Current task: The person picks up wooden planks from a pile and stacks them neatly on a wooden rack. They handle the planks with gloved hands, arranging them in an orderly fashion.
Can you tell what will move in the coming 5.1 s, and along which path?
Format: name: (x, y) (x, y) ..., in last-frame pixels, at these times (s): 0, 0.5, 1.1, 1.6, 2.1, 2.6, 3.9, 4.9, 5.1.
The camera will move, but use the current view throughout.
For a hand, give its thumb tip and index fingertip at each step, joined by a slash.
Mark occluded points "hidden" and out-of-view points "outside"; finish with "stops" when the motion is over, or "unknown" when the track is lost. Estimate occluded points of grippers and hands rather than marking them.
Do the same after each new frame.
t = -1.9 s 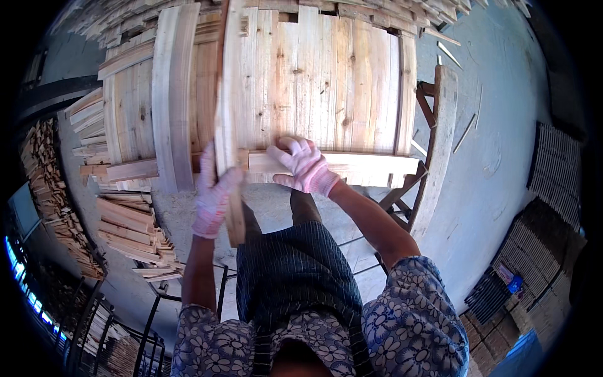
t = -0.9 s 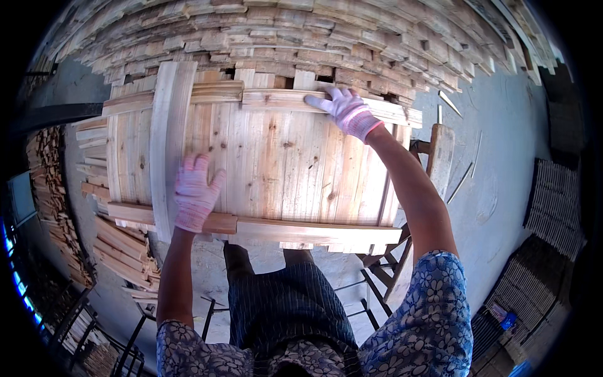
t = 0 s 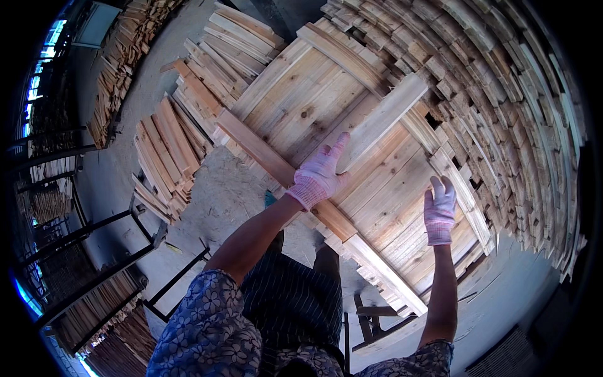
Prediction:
pale wide plank: (363, 132) (282, 71) (282, 83) (268, 80) stops
bundle of wooden planks: (168, 146) (168, 146) (168, 146) (168, 146) (168, 146) (168, 159) (159, 173) (203, 152) (315, 171)
left hand: (345, 176)/(337, 134) (267, 102)/(264, 71) (275, 102)/(283, 78) (210, 149)/(209, 142) (165, 199)/(171, 206) (174, 187)/(181, 200) (160, 195)/(174, 196) (180, 219)/(189, 188) (279, 211)/(281, 179)
right hand: (428, 192)/(433, 175) (272, 160)/(284, 149) (281, 165)/(290, 149) (228, 178)/(228, 162) (171, 179)/(177, 159) (168, 167)/(184, 151) (151, 186)/(168, 179) (185, 209)/(214, 187) (282, 207)/(326, 197)

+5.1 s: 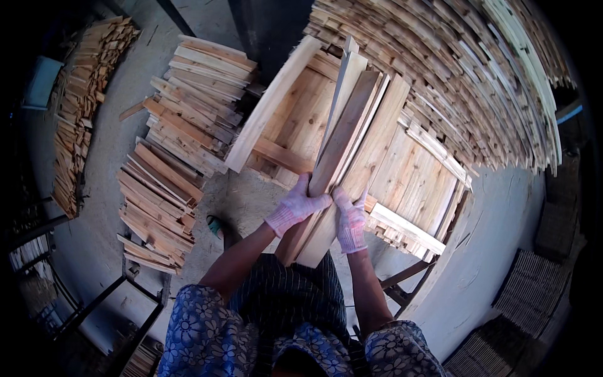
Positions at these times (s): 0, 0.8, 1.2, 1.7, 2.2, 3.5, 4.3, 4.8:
pale wide plank: (270, 100) (270, 100) (270, 100) (270, 100) (282, 106) (278, 100) stops
bundle of wooden planks: (344, 160) (369, 154) (353, 145) (334, 127) (316, 122) (363, 150) (314, 112) (310, 120)
left hand: (328, 199)/(313, 177) (352, 171)/(339, 138) (323, 157)/(308, 131) (277, 88)/(266, 72) (282, 93)/(275, 90) (271, 85)/(263, 84) (279, 89)/(272, 85) (303, 68)/(289, 64)
right hand: (337, 191)/(357, 178) (363, 176)/(388, 165) (363, 181)/(389, 164) (332, 132)/(355, 119) (305, 114)/(335, 105) (386, 142)/(402, 134) (317, 109)/(338, 106) (397, 160)/(416, 162)

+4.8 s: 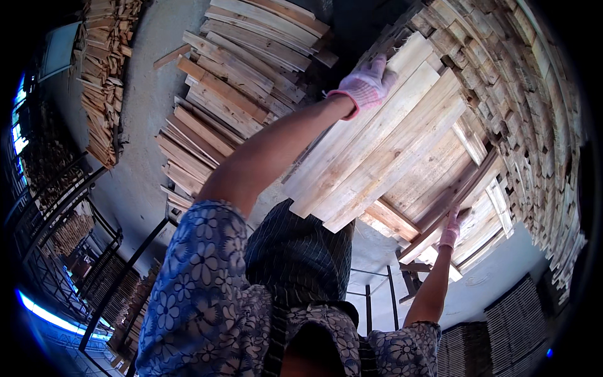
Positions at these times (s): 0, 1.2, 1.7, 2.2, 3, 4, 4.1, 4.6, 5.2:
bundle of wooden planks: hidden (210, 147) (210, 147) (210, 147) (205, 159) (223, 172) (225, 184) (238, 202) (232, 235)
left hand: (395, 75)/(374, 53) (399, 77)/(378, 53) (296, 153)/(287, 134) (229, 158)/(212, 172) (233, 173)/(210, 178) (236, 203)/(248, 197) (237, 217)/(251, 210) (247, 226)/(252, 220) (234, 274)/(231, 229)
right hand: (458, 205)/(474, 209) (422, 157)/(435, 160) (417, 152)/(445, 150) (262, 151)/(272, 145) (244, 172)/(254, 164) (267, 195)/(273, 188) (266, 214)/(274, 202) (262, 204)/(269, 204) (274, 256)/(274, 234)

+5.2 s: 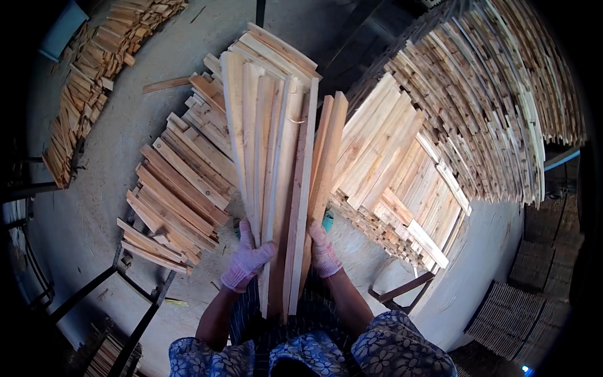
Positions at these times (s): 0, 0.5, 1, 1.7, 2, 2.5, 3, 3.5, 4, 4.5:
bundle of wooden planks: (281, 184) (440, 209) (438, 210) (434, 194) (443, 208) (439, 216) (441, 221) (443, 224) (444, 228) (424, 190)
left hand: (273, 245)/(247, 217) (430, 231)/(411, 207) (397, 217)/(386, 204) (391, 182)/(381, 166) (308, 140)/(299, 130) (349, 144)/(349, 117) (423, 219)/(414, 199) (434, 235)/(442, 215) (400, 192)/(412, 175) (397, 173)/(398, 153)
right hand: (313, 223)/(298, 216) (439, 232)/(430, 226) (434, 237)/(435, 245) (412, 189)/(420, 189) (398, 165)/(410, 163) (430, 219)/(446, 218) (447, 238)/(453, 232) (444, 234)/(454, 229) (444, 237)/(457, 229) (418, 188)/(430, 186)

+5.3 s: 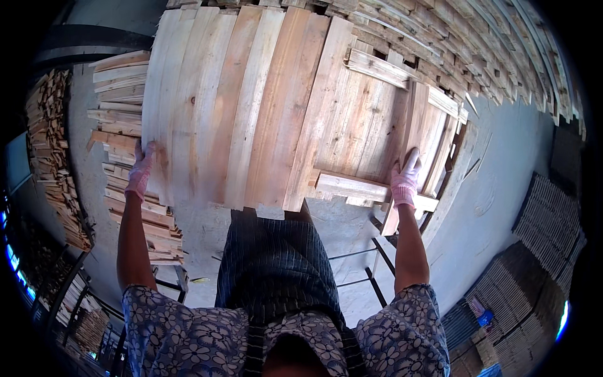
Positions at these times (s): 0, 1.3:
left hand: (150, 145)/(142, 142) (174, 234)/(181, 233)
right hand: (398, 163)/(417, 147) (193, 210)/(192, 196)

